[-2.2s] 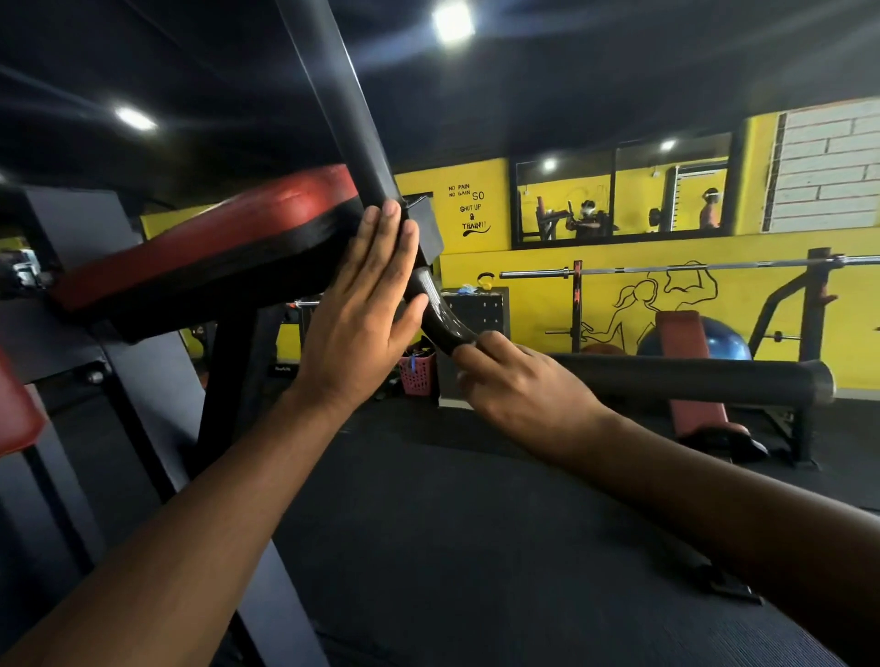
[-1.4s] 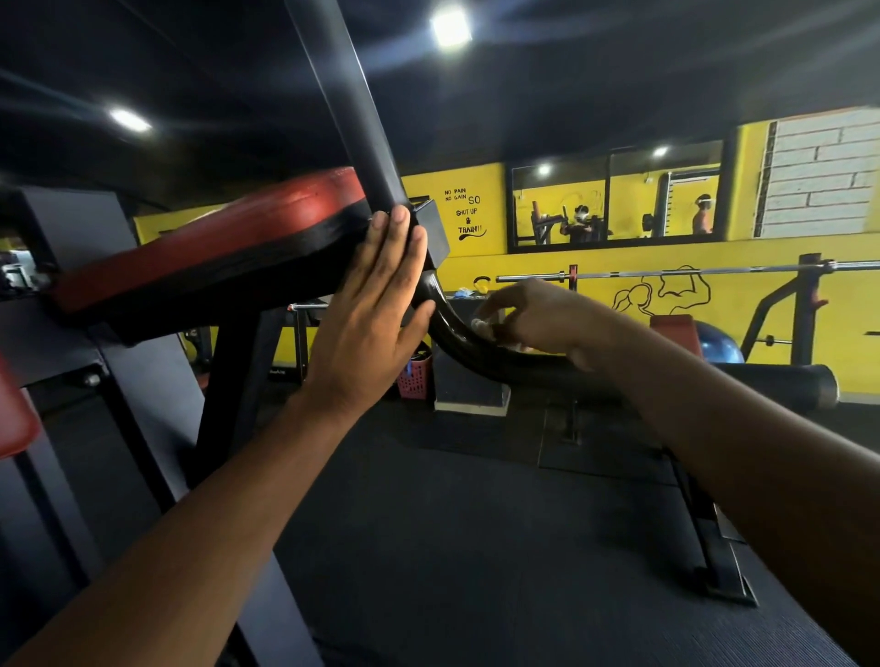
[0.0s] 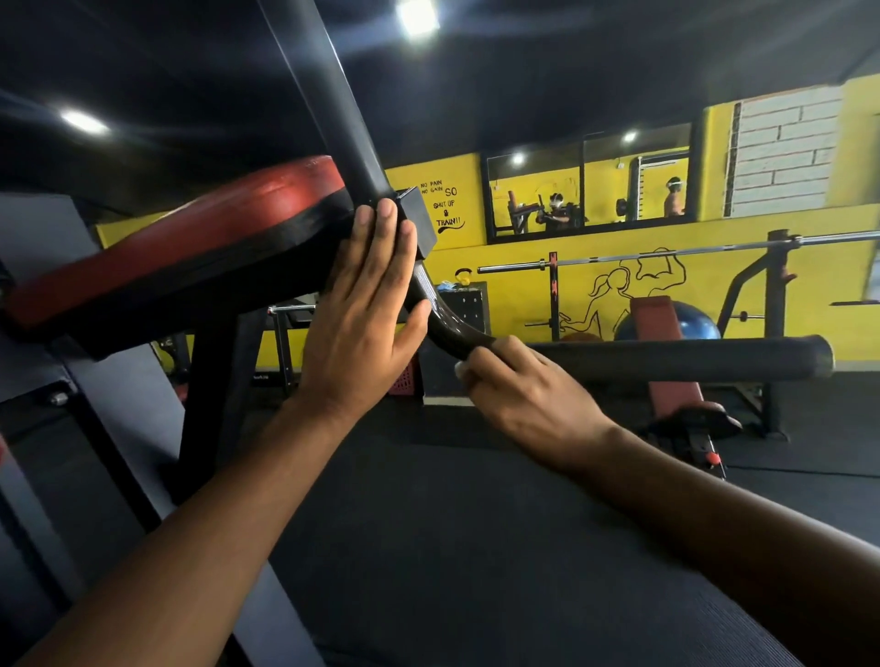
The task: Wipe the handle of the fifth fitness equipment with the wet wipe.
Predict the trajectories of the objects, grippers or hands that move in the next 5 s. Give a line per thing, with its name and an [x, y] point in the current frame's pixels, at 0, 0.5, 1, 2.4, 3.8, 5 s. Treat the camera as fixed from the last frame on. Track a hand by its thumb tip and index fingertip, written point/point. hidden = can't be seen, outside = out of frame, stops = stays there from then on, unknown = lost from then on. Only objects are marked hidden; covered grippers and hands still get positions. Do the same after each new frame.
crumpled white wet wipe: [461, 370] [491, 382] hidden [544, 388] [561, 339] [578, 346]
left hand: [420, 288]/[394, 219] [427, 303]/[402, 234] [440, 331]/[435, 278] [450, 333]/[456, 292] [471, 347]/[470, 310] [508, 349]/[501, 316]
right hand: [484, 365]/[465, 374] [512, 385]/[494, 381] [502, 350]/[494, 338] [507, 374]/[518, 359] [569, 350]/[546, 330] [585, 358]/[574, 330]

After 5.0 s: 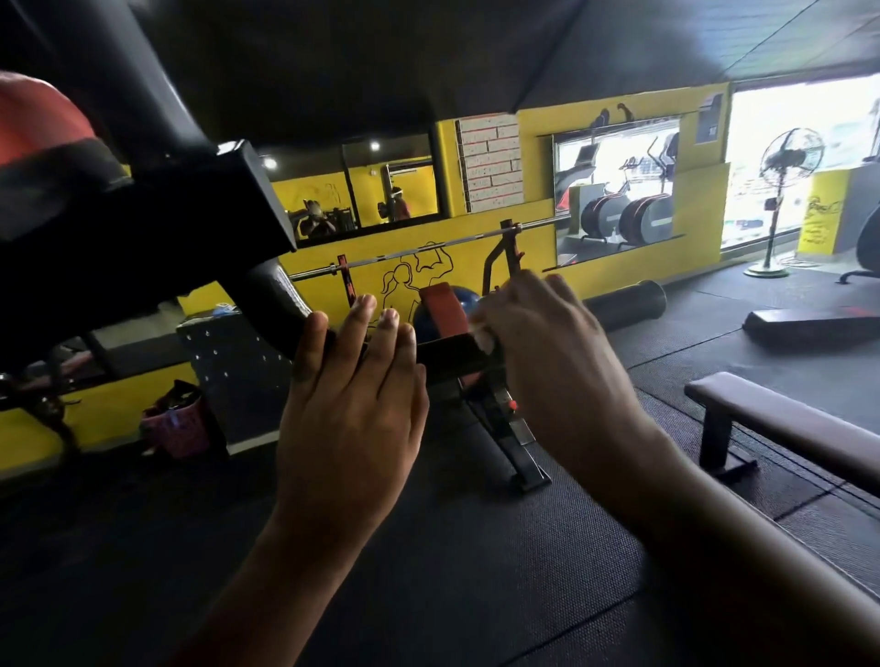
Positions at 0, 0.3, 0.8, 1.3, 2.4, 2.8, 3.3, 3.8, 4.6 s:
crumpled white wet wipe: [483, 337] [500, 356] [497, 372] [508, 367] hidden hidden hidden [555, 356] [585, 346]
left hand: [411, 360]/[386, 323] [411, 360]/[389, 322] [419, 364]/[402, 325] [434, 363]/[415, 324] [467, 356]/[443, 319] [479, 351]/[451, 317] [487, 349]/[459, 316] [490, 351]/[461, 313] [496, 351]/[465, 313]
right hand: [494, 348]/[474, 320] [495, 373]/[491, 360] [485, 366]/[480, 348] [506, 370]/[512, 363] [504, 301]/[504, 314] [523, 303]/[537, 314] [546, 319]/[534, 301] [545, 352]/[534, 351] [580, 339]/[572, 328]

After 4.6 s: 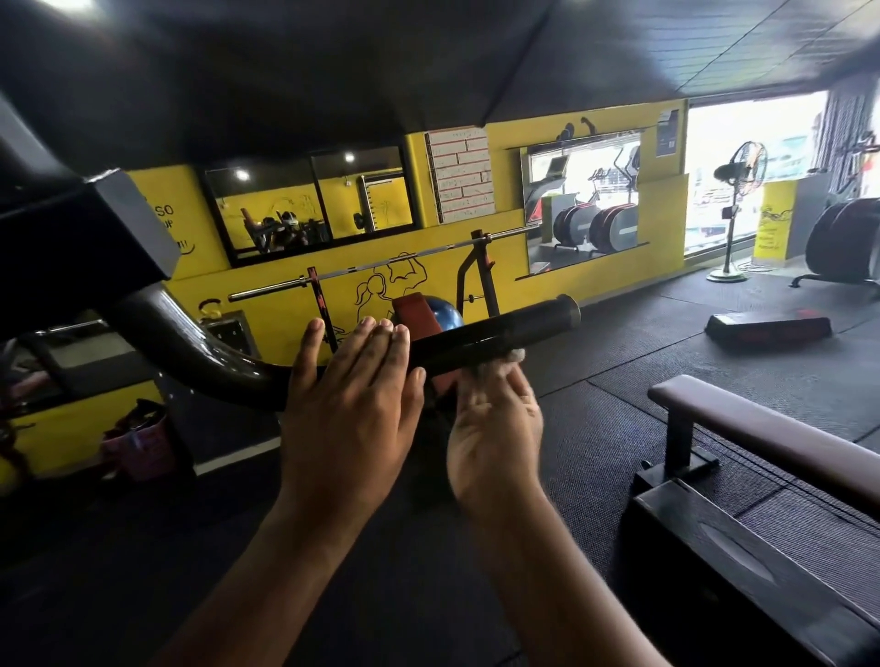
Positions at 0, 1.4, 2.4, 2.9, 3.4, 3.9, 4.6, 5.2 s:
crumpled white wet wipe: [507, 359] hidden [507, 304] [542, 342] [567, 338] [539, 309] [349, 299] outside
left hand: [411, 368]/[384, 330] [435, 358]/[407, 327] [443, 356]/[418, 322] [452, 355]/[423, 320] [450, 357]/[425, 320] [451, 360]/[426, 319] [285, 356]/[272, 315] outside
right hand: [501, 353]/[496, 342] [491, 315]/[478, 318] [520, 297]/[505, 296] [521, 348]/[525, 346] [528, 326]/[518, 311] [542, 327]/[545, 321] [378, 302]/[348, 255] outside

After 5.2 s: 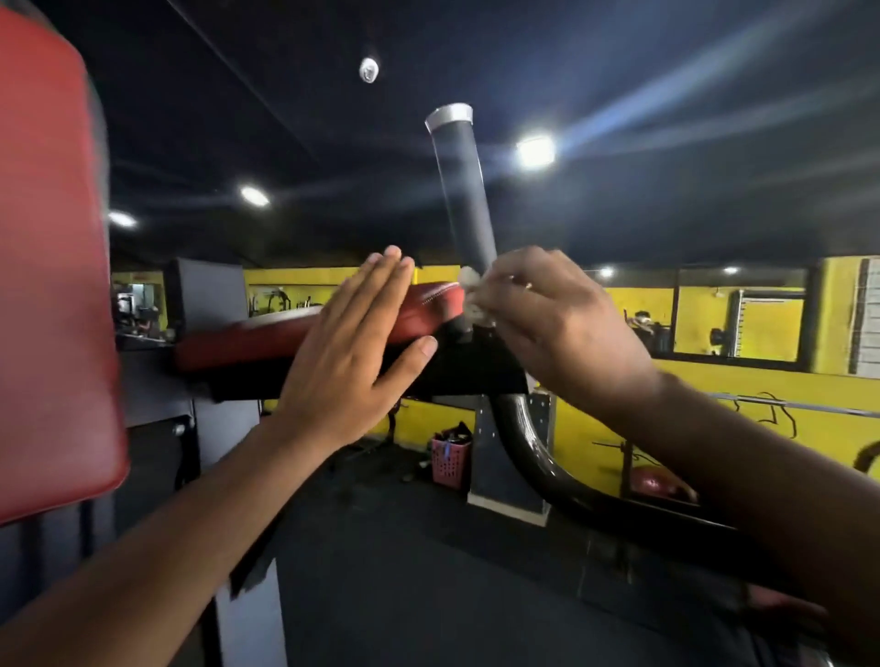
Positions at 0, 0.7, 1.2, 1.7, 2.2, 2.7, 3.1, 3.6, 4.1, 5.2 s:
crumpled white wet wipe: [473, 296] [468, 285] [503, 289] [503, 253] [464, 252] [444, 233] [507, 270] [507, 273] [490, 197] [458, 189]
left hand: [426, 335]/[399, 260] [432, 312]/[424, 265] [434, 318]/[423, 268] [431, 323]/[420, 269] [433, 322]/[424, 273] [433, 321]/[423, 269] [433, 323]/[422, 267] [433, 319]/[417, 270] [431, 317]/[415, 267] [438, 325]/[423, 279]
right hand: [491, 308]/[482, 294] [485, 271]/[477, 259] [506, 295]/[505, 279] [503, 275]/[488, 269] [481, 255]/[480, 243] [467, 229]/[451, 220] [505, 278]/[502, 267] [488, 277]/[491, 271] [487, 209]/[493, 227] [476, 185]/[463, 171]

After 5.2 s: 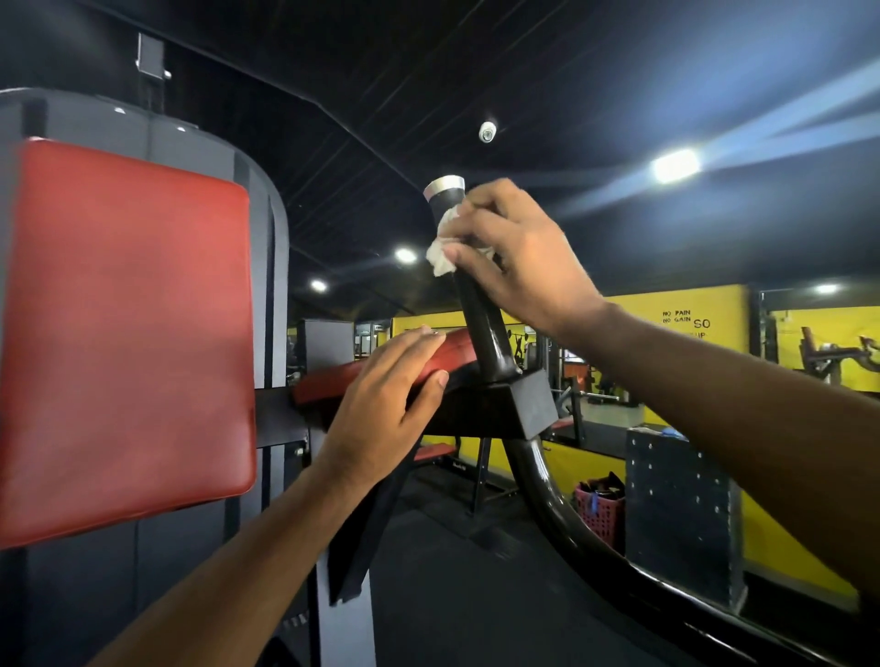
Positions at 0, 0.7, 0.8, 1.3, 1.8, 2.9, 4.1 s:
crumpled white wet wipe: [445, 248] [472, 208] [478, 218] [490, 275] [428, 244] [450, 337] outside
right hand: [458, 242]/[452, 231] [479, 219]/[474, 215] [472, 228]/[463, 220] [486, 288]/[470, 293] [436, 238]/[427, 238] [484, 343]/[464, 333] outside

